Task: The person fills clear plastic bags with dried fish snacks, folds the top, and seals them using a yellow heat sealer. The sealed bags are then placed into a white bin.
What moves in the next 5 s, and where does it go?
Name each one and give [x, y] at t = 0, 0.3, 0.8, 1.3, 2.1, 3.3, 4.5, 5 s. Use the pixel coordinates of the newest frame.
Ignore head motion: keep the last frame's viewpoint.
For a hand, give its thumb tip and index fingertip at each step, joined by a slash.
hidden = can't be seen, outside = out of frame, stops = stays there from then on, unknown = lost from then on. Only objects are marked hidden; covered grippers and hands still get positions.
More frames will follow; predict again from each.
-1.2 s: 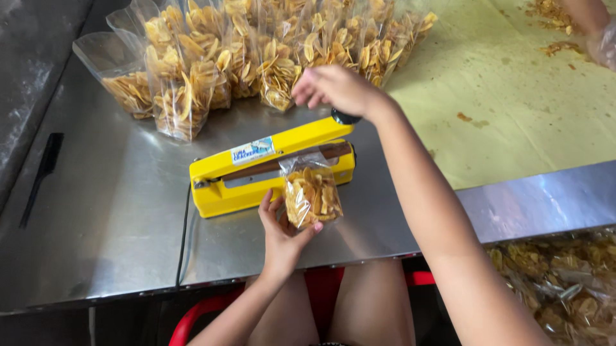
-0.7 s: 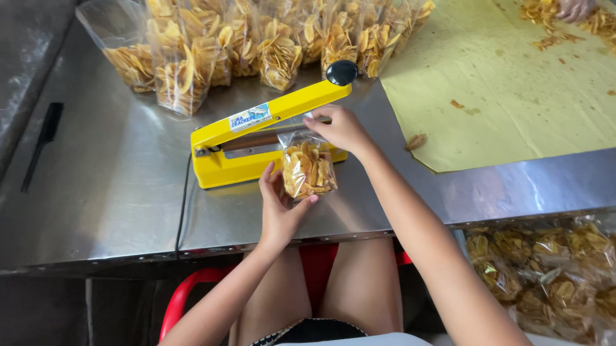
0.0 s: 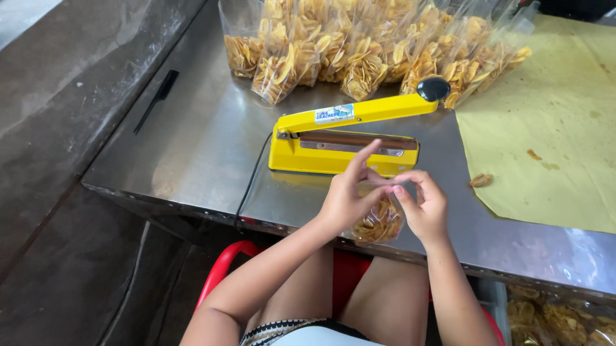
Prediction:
small clear bag of dried snacks: [377, 215] [374, 213] [374, 213] [373, 216] [391, 195] [381, 203] [376, 207] [452, 280]
left hand: [393, 191]/[377, 138] [165, 94]/[129, 87] [57, 115]/outside [100, 118]/[18, 103] [388, 163]/[386, 145] [380, 180]/[375, 180] [364, 191]/[370, 183] [332, 237]/[335, 226]
right hand: [398, 184]/[400, 182] [408, 193]/[410, 190] [409, 194]/[411, 190] [405, 200]/[406, 197] [412, 169]/[421, 173] [401, 188]/[401, 187] [402, 199]/[405, 193] [475, 271]/[463, 259]

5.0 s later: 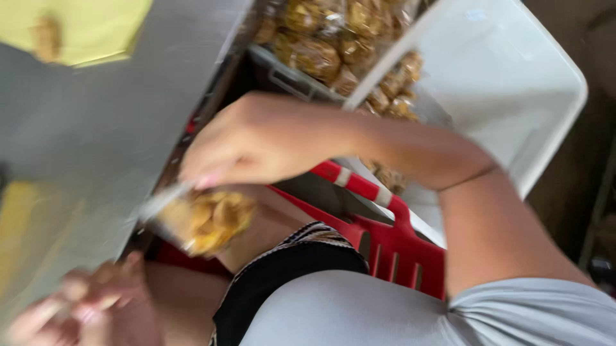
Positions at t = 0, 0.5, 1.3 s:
small clear bag of dried snacks: [207, 219] [394, 135] [219, 217]
left hand: [109, 306]/[90, 301] [210, 240]/[210, 222] [194, 216]/[191, 208]
right hand: [209, 184]/[194, 180] [423, 104]/[415, 105] [227, 179]/[219, 179]

